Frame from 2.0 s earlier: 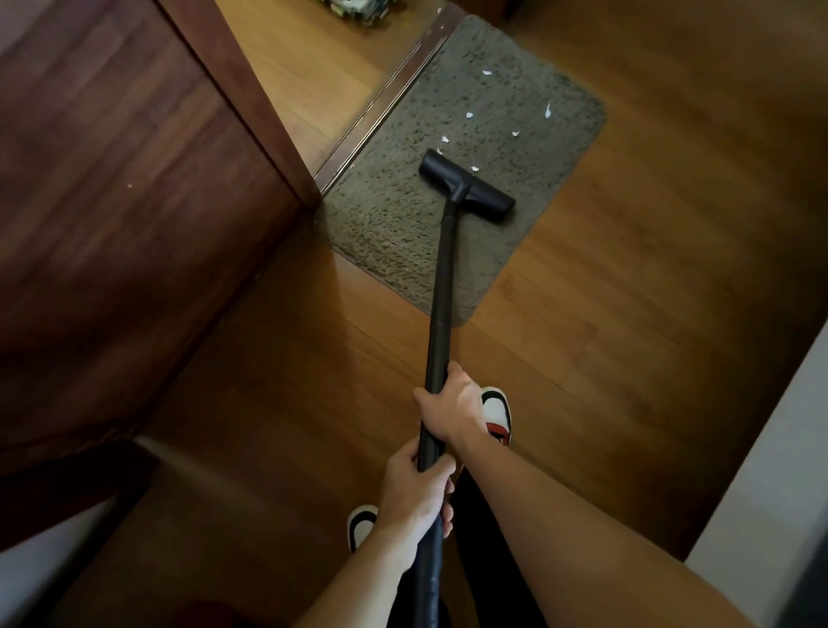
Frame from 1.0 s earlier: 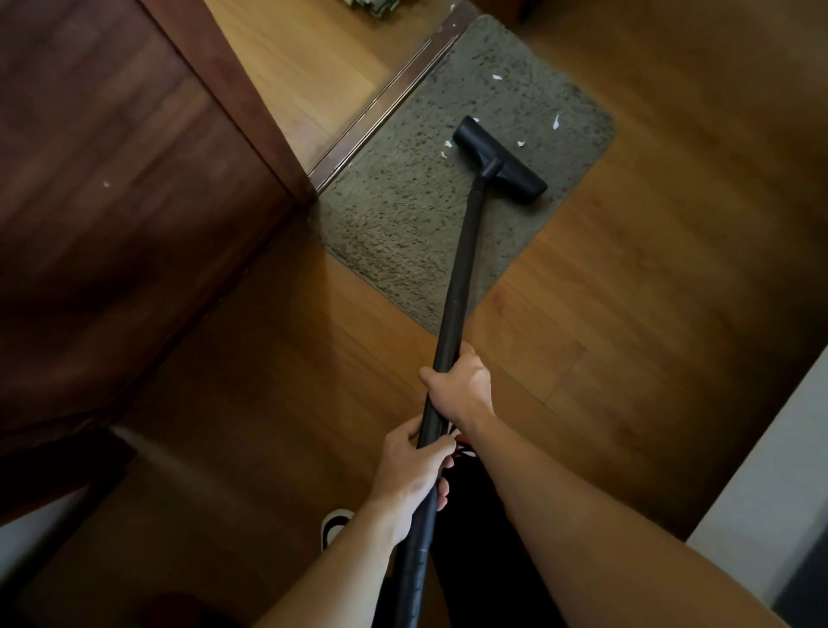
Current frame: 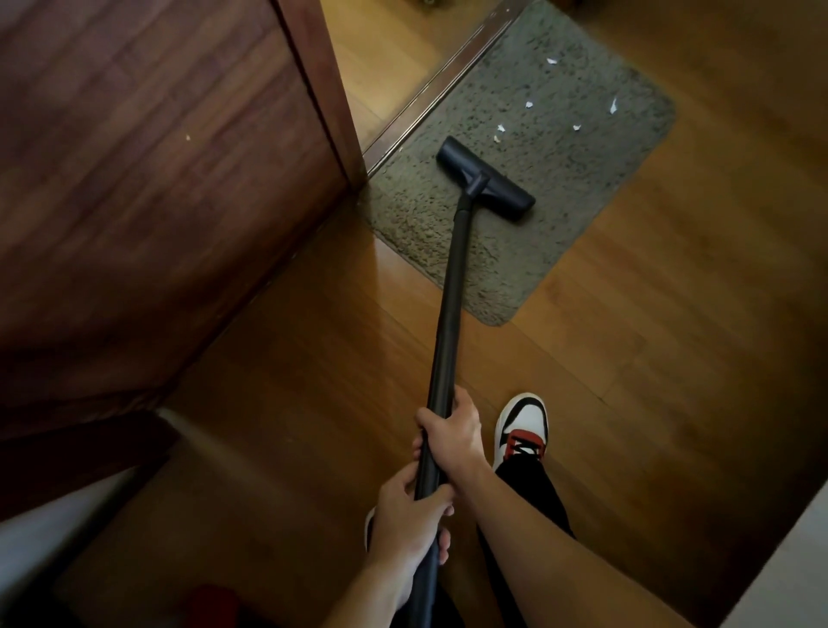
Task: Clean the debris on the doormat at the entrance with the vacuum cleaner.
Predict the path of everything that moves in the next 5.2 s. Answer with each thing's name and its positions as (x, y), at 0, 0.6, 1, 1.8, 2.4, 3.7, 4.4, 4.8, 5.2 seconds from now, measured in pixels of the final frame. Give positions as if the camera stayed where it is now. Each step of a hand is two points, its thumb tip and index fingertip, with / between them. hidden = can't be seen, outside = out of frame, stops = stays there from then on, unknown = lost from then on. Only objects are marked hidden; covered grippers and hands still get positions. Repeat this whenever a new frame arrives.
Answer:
black vacuum wand with floor nozzle: (448, 330) (501, 237) (509, 219) (443, 331) (467, 298) (547, 162) (508, 247) (539, 232) (590, 197)
left hand: (457, 489)/(454, 477) (514, 381)/(511, 374) (524, 351)/(523, 342) (456, 493)/(455, 485) (479, 451)/(476, 445) (572, 275)/(565, 279) (506, 405)/(503, 408) (533, 385)/(524, 387) (597, 323)/(591, 325)
right hand: (419, 415)/(436, 389) (473, 318)/(491, 298) (481, 296)/(493, 281) (416, 413)/(440, 385) (436, 375)/(453, 356) (519, 234)/(526, 231) (467, 327)/(480, 319) (494, 309)/(507, 304) (546, 264)/(557, 265)

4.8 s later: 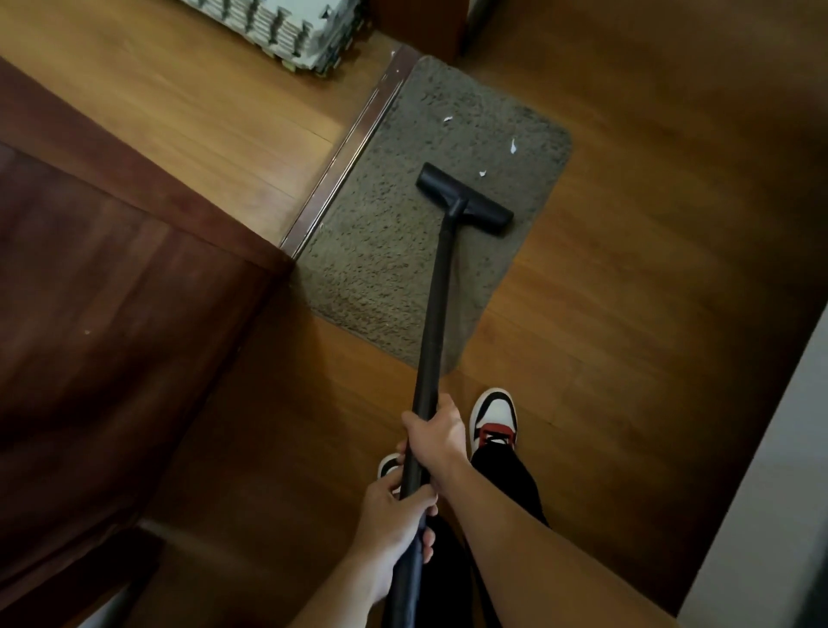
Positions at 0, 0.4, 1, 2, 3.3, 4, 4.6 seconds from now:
black vacuum wand with floor nozzle: (433, 337) (474, 293) (478, 277) (493, 280) (478, 289) (426, 288) (450, 207)
left hand: (440, 497)/(436, 496) (488, 428)/(485, 427) (494, 408)/(492, 408) (504, 424)/(500, 425) (500, 431)/(494, 437) (461, 425)/(456, 433) (484, 316)/(479, 323)
right hand: (407, 415)/(419, 405) (449, 359)/(460, 354) (453, 342)/(465, 337) (464, 353)/(476, 347) (454, 359)/(468, 349) (415, 360)/(427, 348) (439, 270)/(451, 265)

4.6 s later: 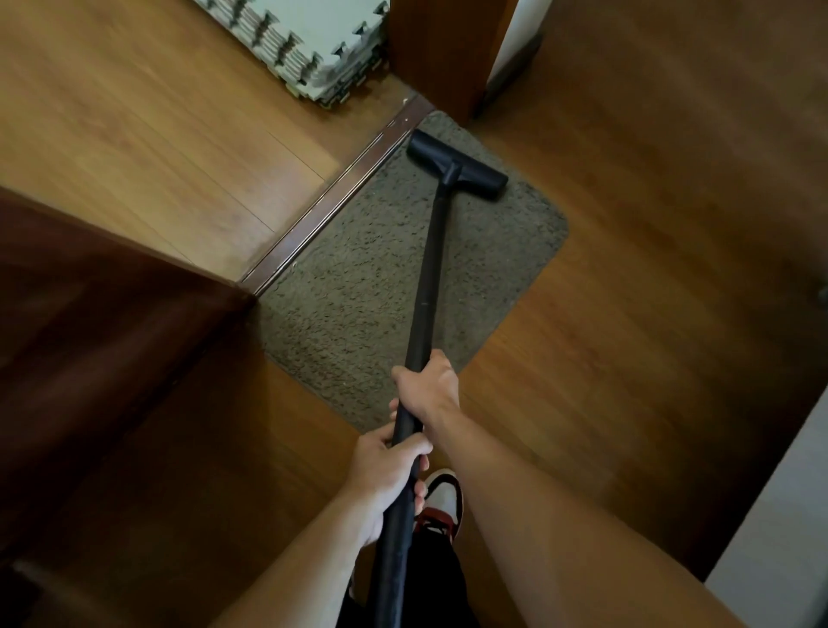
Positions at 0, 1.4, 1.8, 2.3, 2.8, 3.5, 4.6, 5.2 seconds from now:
black vacuum wand with floor nozzle: (424, 307) (331, 438) (365, 383) (406, 317) (383, 363) (291, 469) (395, 325) (335, 459)
left hand: (436, 448)/(428, 456) outside (380, 554)/(375, 562) (414, 435)/(412, 436) (384, 503)/(384, 506) outside/(300, 626) (403, 461)/(401, 459) outside
right hand: (401, 368)/(416, 362) (306, 525)/(325, 509) (347, 458)/(363, 445) (384, 364)/(402, 355) (362, 428)/(379, 411) (278, 547)/(292, 517) (374, 397)/(385, 378) (313, 544)/(327, 516)

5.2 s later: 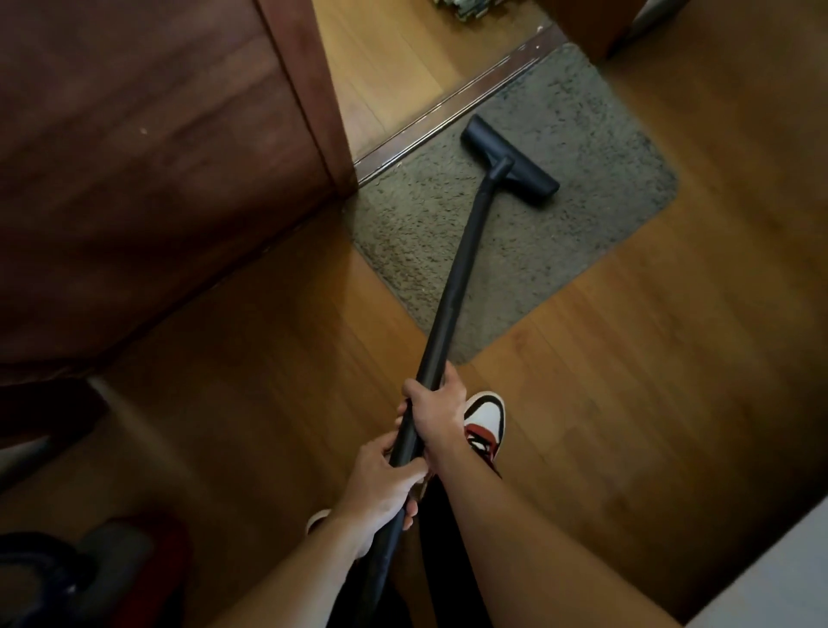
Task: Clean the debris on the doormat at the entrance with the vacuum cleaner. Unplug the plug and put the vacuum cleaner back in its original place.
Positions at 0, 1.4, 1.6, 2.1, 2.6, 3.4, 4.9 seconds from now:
black vacuum wand with floor nozzle: (448, 311) (542, 314) (506, 354) (377, 525) outside outside outside
left hand: (431, 462)/(428, 461) (544, 445)/(540, 447) (502, 513)/(495, 518) outside outside outside outside
right hand: (406, 389)/(420, 372) (501, 365)/(508, 356) (463, 417)/(473, 401) (331, 570)/(364, 557) outside outside outside

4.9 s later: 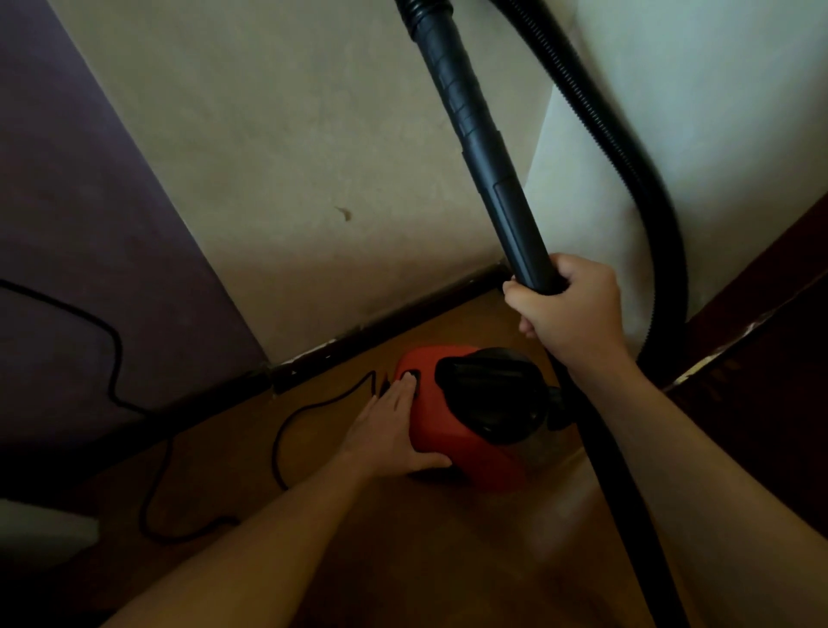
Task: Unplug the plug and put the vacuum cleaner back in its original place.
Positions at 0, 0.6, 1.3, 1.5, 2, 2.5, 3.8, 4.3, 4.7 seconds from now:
black vacuum wand with floor nozzle: (569, 363) (581, 333) (516, 176) (527, 181) (514, 195) (433, 191) (383, 95) (372, 71) (376, 63)
left hand: (453, 463)/(413, 372) (456, 438)/(422, 348) (370, 376)/(358, 313) (305, 379)/(304, 338) (294, 318)/(282, 272) outside outside outside outside
right hand: (507, 284)/(516, 285) (516, 272)/(529, 273) (493, 86)/(515, 84) (514, 65)/(536, 59) (499, 117)/(515, 81) (394, 112)/(406, 71) (329, 118)/(356, 100) (308, 93)/(328, 60) (310, 86)/(330, 46)

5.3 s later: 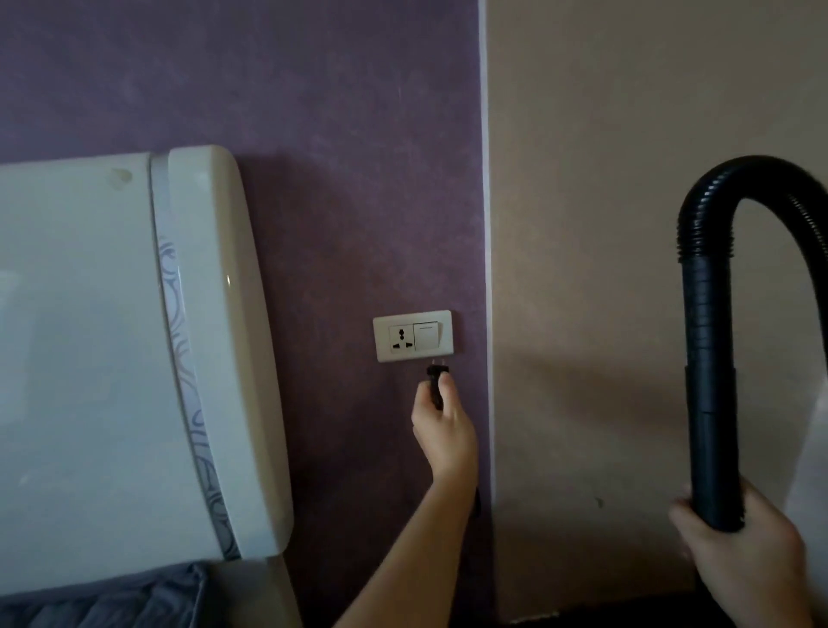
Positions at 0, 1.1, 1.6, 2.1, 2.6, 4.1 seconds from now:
black vacuum wand with floor nozzle: (718, 511) outside outside outside outside hidden
black power plug with cord: (437, 374) (752, 612) outside outside outside hidden
left hand: (438, 376)/(455, 400) outside/(753, 615) outside outside outside unknown
right hand: (664, 509)/(683, 497) outside outside outside outside unknown

